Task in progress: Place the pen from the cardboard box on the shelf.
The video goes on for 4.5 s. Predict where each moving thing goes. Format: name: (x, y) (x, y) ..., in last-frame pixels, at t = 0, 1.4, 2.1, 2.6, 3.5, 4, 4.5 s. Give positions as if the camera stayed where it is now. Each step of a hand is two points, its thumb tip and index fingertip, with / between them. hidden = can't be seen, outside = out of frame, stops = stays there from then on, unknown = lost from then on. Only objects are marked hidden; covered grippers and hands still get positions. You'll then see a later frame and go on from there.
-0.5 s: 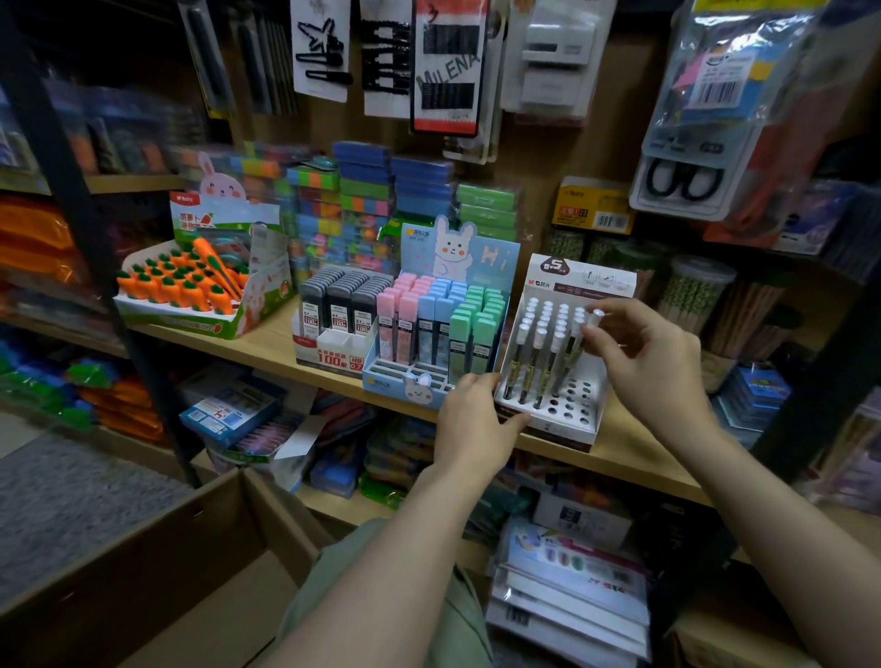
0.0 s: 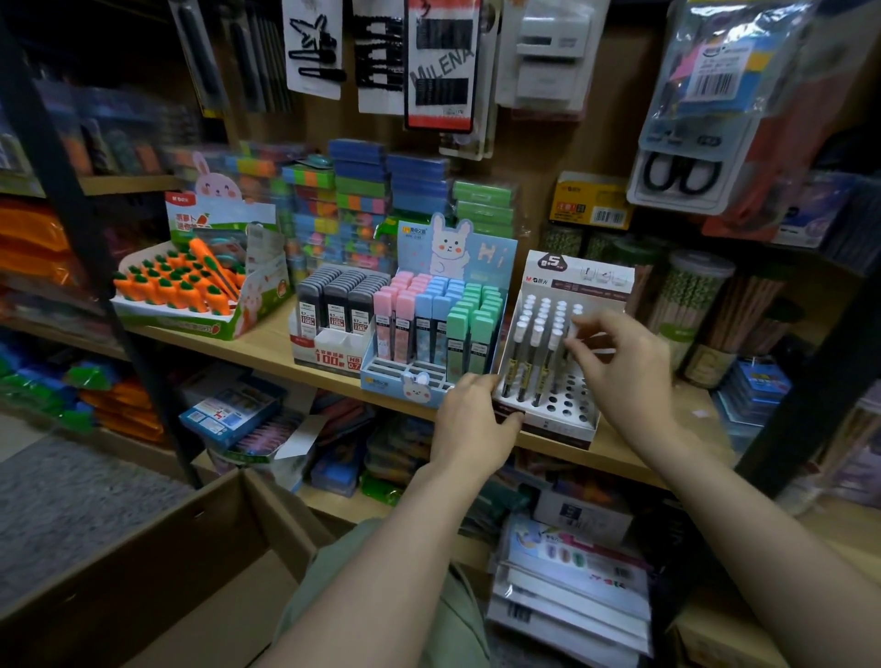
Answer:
left hand: (517, 402)/(497, 365) (343, 306)/(334, 262) (392, 322)/(402, 275) (392, 312)/(402, 280) (444, 335)/(463, 297) (461, 323)/(476, 286) (466, 311)/(475, 279)
right hand: (569, 340)/(572, 323) (335, 297)/(350, 262) (404, 302)/(402, 269) (415, 292)/(413, 270) (489, 317)/(474, 306) (479, 318)/(484, 312) (467, 315)/(481, 283)

